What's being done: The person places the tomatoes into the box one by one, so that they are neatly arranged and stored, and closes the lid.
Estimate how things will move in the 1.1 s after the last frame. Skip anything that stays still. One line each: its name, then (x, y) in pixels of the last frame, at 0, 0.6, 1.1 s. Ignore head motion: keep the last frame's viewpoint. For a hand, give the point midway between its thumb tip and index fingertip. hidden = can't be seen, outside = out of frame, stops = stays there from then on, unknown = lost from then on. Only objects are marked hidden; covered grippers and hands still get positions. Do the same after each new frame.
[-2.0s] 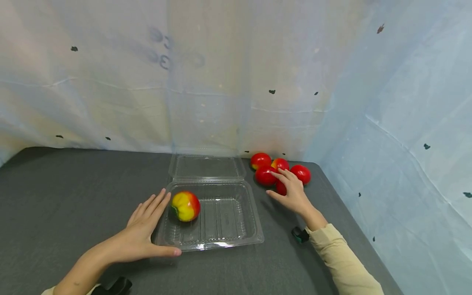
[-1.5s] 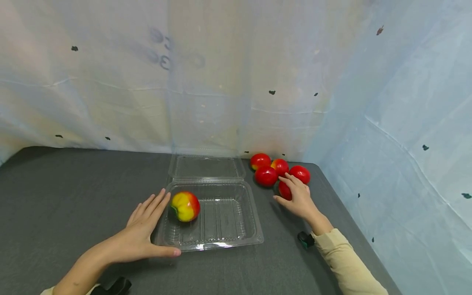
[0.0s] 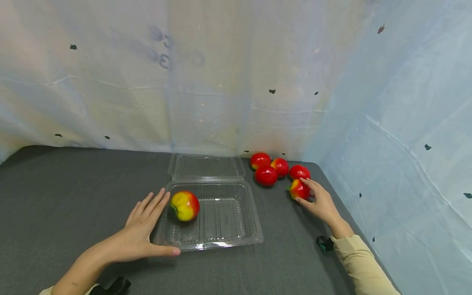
red and yellow tomato: (299, 189) (297, 184) (283, 177)
right hand: (297, 191) (294, 184) (282, 179)

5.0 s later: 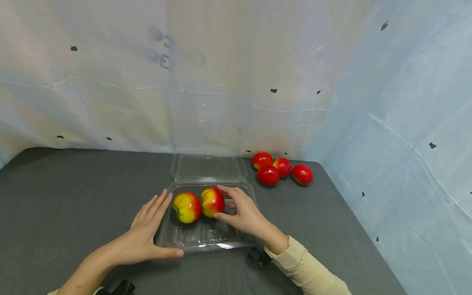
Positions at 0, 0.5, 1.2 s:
right hand: (212, 202) (224, 194) (239, 186)

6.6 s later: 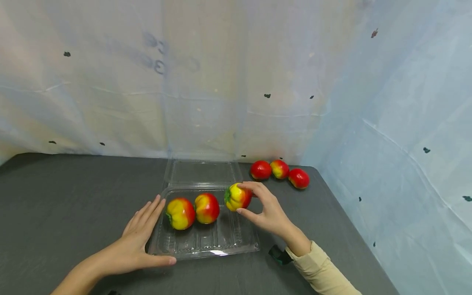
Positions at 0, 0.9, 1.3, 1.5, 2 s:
red and yellow tomato: (238, 197) (231, 206) stops
right hand: (234, 199) (226, 206) (227, 205) (230, 202) (240, 188)

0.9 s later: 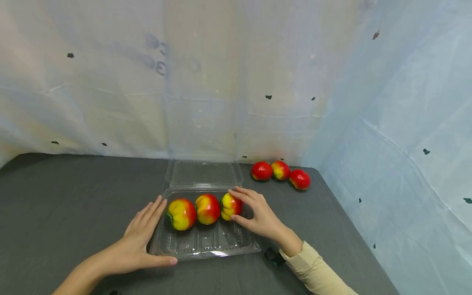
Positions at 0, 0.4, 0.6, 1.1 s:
right hand: (227, 206) (228, 206) (231, 203) (241, 189)

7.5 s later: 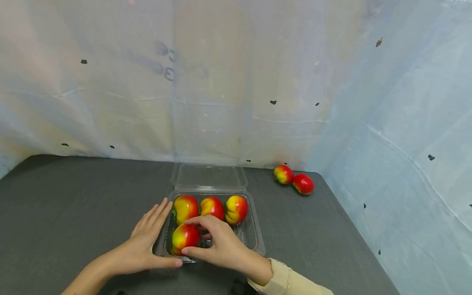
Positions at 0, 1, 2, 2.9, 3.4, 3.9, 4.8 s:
right hand: (180, 237) (211, 220) (237, 201) (253, 191) (262, 180) (269, 177) (274, 175)

